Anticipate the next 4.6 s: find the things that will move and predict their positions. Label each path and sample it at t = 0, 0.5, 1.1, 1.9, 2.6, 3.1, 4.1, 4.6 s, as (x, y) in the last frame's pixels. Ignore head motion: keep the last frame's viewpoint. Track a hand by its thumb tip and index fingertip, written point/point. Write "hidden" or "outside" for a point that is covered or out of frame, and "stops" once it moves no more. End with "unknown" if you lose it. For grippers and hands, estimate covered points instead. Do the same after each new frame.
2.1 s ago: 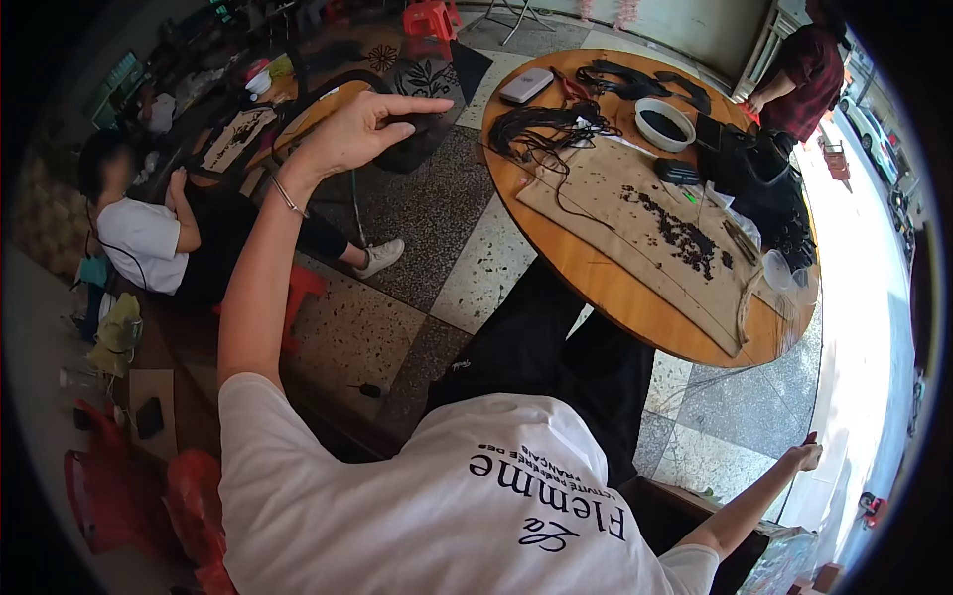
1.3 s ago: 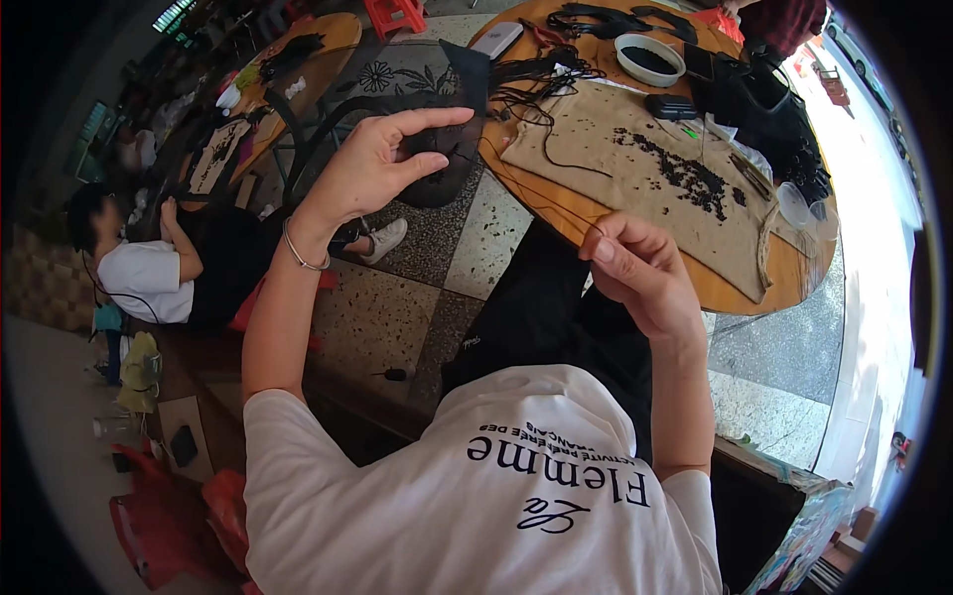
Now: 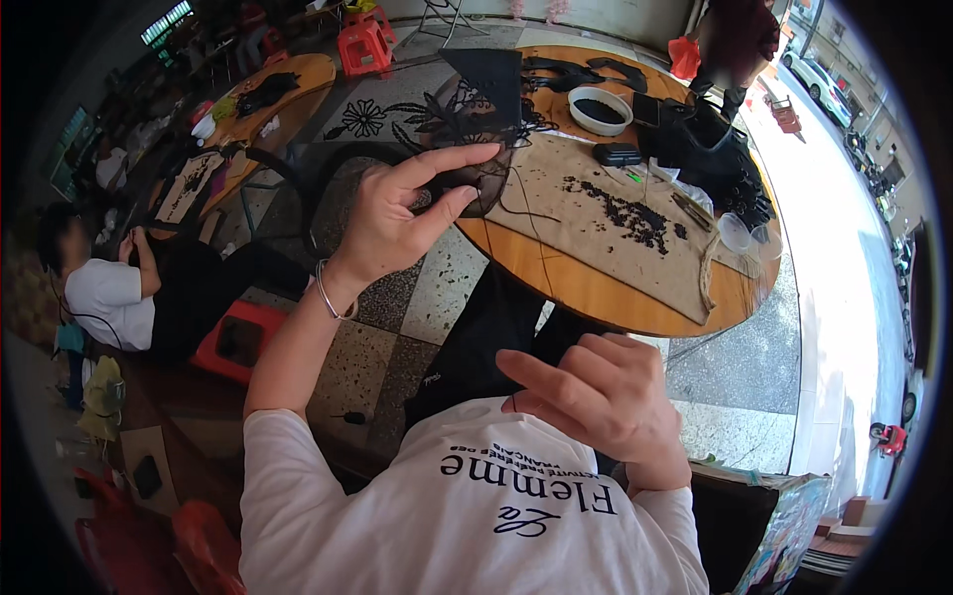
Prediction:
black floral embroidered mesh piece: (424, 131) (428, 99) (466, 154) (463, 174) (455, 225) (508, 324) (394, 282) (475, 205)
needle with black thread: hidden hidden (650, 166) (788, 210) (785, 255) (816, 265) (796, 295) (770, 365)
left hand: (464, 195)/(485, 148) (486, 175)/(505, 114) (500, 241)/(532, 182) (486, 260)/(517, 202) (478, 324)/(489, 274) (501, 411)/(530, 375) (377, 333)/(372, 343) (497, 246)/(517, 204)
right hand: (521, 397)/(514, 353) (619, 241)/(626, 207) (658, 173)/(662, 176) (789, 208)/(789, 219) (794, 256)/(789, 273) (819, 274)/(816, 283) (799, 303)/(793, 312) (773, 363)/(773, 358)

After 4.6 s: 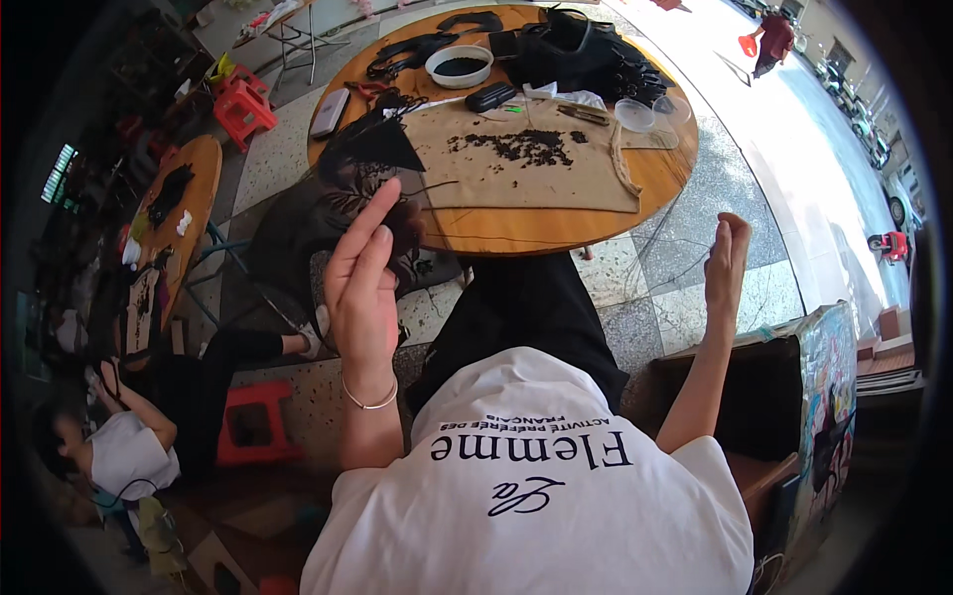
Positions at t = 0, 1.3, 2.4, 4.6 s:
black floral embroidered mesh piece: (345, 208) (425, 229) (435, 225) (194, 370)
needle with black thread: (721, 220) (506, 259) (515, 258) hidden
left hand: (379, 233)/(382, 189) (476, 272)/(473, 219) (482, 269)/(483, 218) (209, 358)/(196, 359)
right hand: (722, 217)/(721, 213) (497, 263)/(488, 264) (500, 260)/(489, 255) unknown

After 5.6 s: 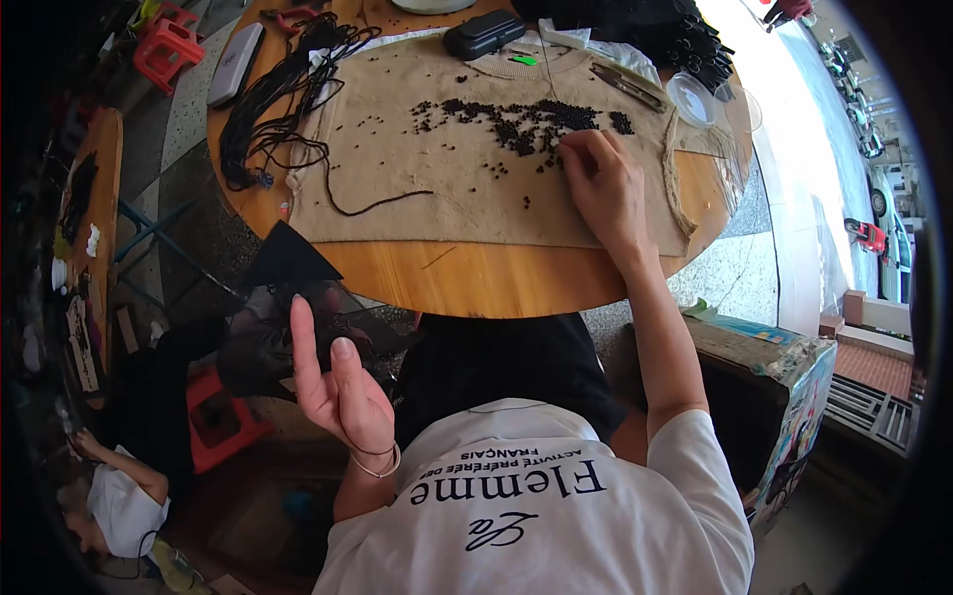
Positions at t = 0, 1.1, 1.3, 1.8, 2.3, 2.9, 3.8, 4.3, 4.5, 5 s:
black floral embroidered mesh piece: (286, 315) (302, 310) (309, 305) (318, 296) (328, 296) (330, 295) (335, 297) (320, 307) (306, 329) (324, 359)
needle with black thread: (555, 144) (578, 139) (564, 124) (555, 126) (614, 183) (651, 193) (620, 175) (613, 166) (648, 203) (462, 377)
left hand: (336, 348)/(293, 300) (359, 329)/(320, 280) (364, 329)/(329, 281) (369, 323)/(340, 277) (371, 323)/(339, 279) (370, 328)/(337, 285) (371, 324)/(336, 282) (369, 337)/(339, 292) (349, 352)/(313, 300) (425, 382)/(367, 309)
right hand: (571, 149)/(572, 141) (593, 145)/(592, 135) (581, 132)/(581, 123) (573, 130)/(572, 122) (629, 188)/(627, 177) (674, 168)/(663, 164) (633, 184)/(632, 175) (625, 185)/(621, 172) (664, 208)/(663, 201) (497, 387)/(487, 376)

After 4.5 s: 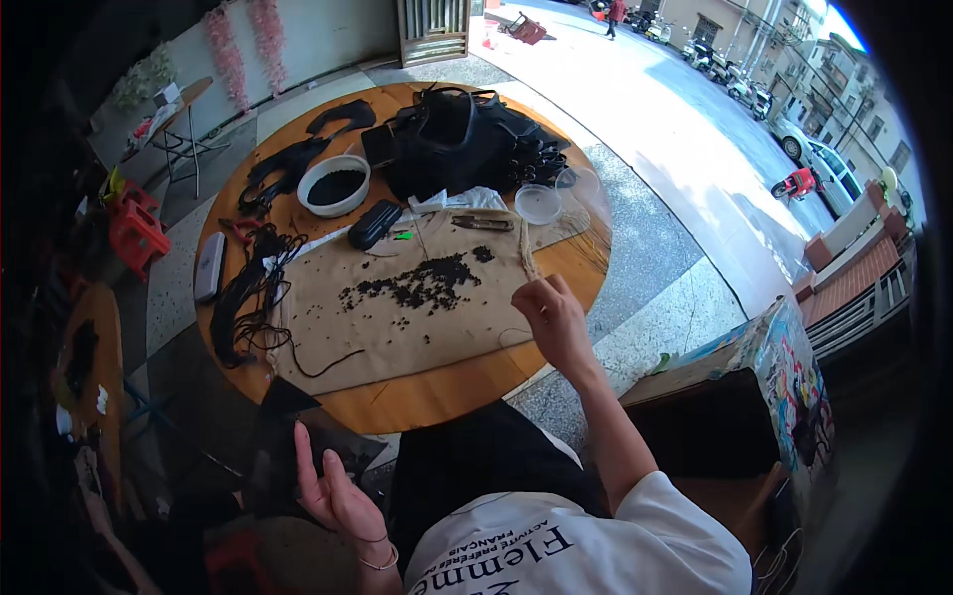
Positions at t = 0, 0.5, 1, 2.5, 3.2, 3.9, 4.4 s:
black floral embroidered mesh piece: (293, 442) (300, 437) (301, 437) (314, 420) (209, 462) (227, 485) (321, 451)
needle with black thread: (511, 302) (379, 435) (376, 435) (436, 323) (763, 269) (496, 329) (417, 452)
left hand: (324, 454)/(295, 424) (360, 445)/(319, 404) (368, 446)/(326, 406) (347, 431)/(332, 376) (176, 478)/(180, 439) (297, 500)/(240, 449) (400, 489)/(350, 426)
right hand: (524, 300)/(522, 295) (405, 440)/(389, 428) (404, 437)/(385, 429) (458, 319)/(436, 327) (762, 267)/(761, 270) (516, 340)/(502, 329) (411, 458)/(384, 448)

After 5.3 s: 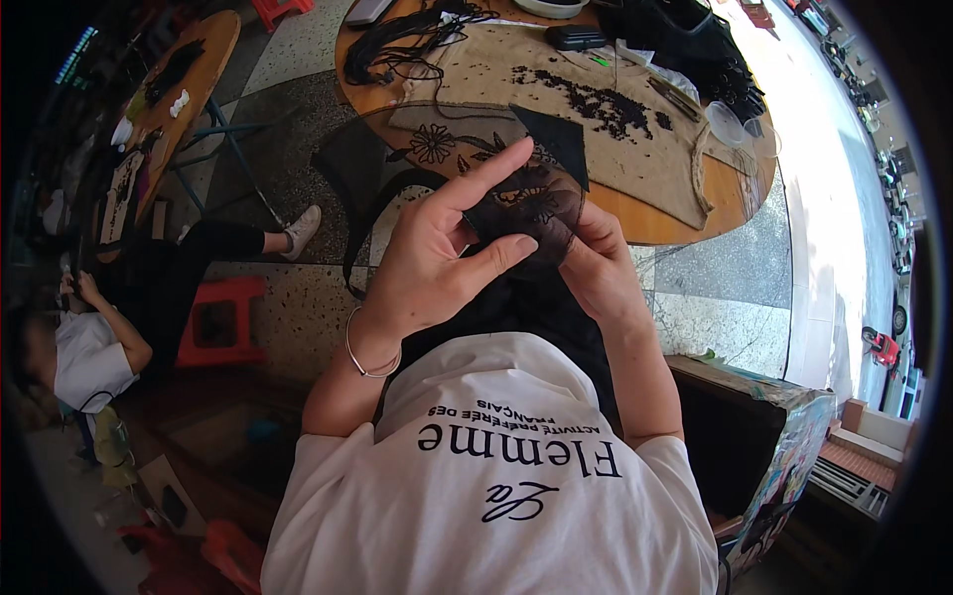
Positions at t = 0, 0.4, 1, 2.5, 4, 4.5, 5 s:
black floral embroidered mesh piece: (469, 161) (476, 167) (482, 170) (475, 176) (479, 176) (421, 185) (234, 229)
needle with black thread: hidden hidden hidden hidden (529, 217) (866, 280) (897, 405)
left hand: (529, 246)/(525, 146) (534, 253)/(536, 157) (528, 260)/(540, 161) (519, 256)/(534, 166) (528, 234)/(532, 172) (467, 236)/(465, 180) (264, 233)/(253, 198)
right hand: (544, 227)/(522, 199) (549, 231)/(530, 203) (549, 232)/(530, 211) (548, 234)/(531, 206) (566, 210)/(579, 186) (870, 293)/(871, 292) (890, 406)/(888, 405)

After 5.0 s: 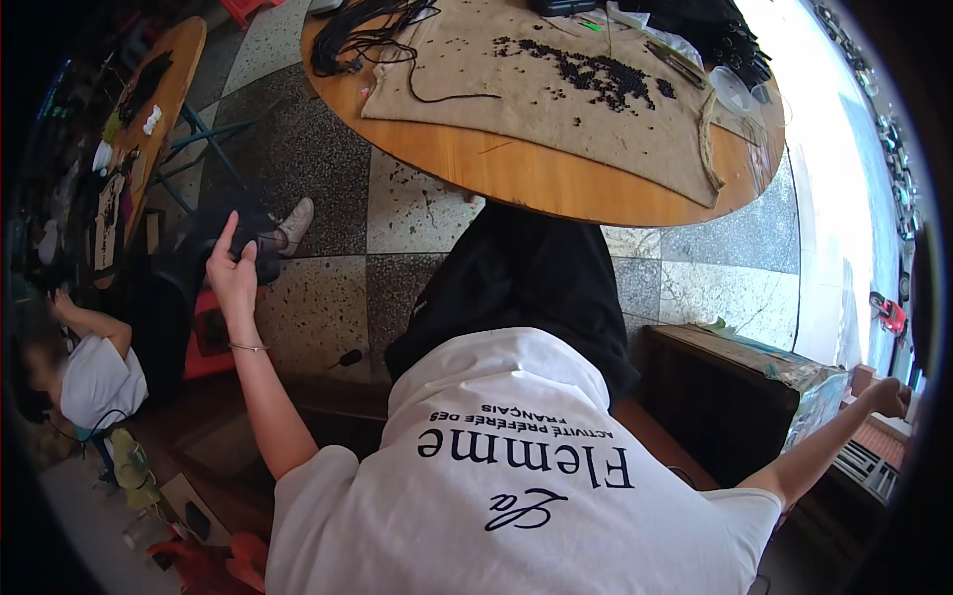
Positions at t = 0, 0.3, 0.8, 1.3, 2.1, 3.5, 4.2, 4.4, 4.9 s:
black floral embroidered mesh piece: (216, 245) (171, 274) (313, 154) (379, 156) (379, 158) (385, 160) (382, 153) stops
needle with black thread: (907, 390) (899, 366) (679, 118) (627, 95) (639, 125) (629, 123) (620, 99) (620, 97) (609, 88)
left hand: (248, 244)/(232, 210) (199, 274)/(184, 248) (349, 189)/(324, 138) (410, 183)/(386, 131) (426, 190)/(397, 128) (436, 197)/(407, 134) (410, 198)/(396, 155) stops
right hand: (900, 390)/(899, 388) (895, 362)/(894, 365) (687, 126)/(684, 119) (632, 102)/(631, 94) (644, 132)/(643, 125) (637, 129)/(635, 122) (628, 103)/(630, 98) (629, 101)/(630, 95) (622, 94)/(622, 87)

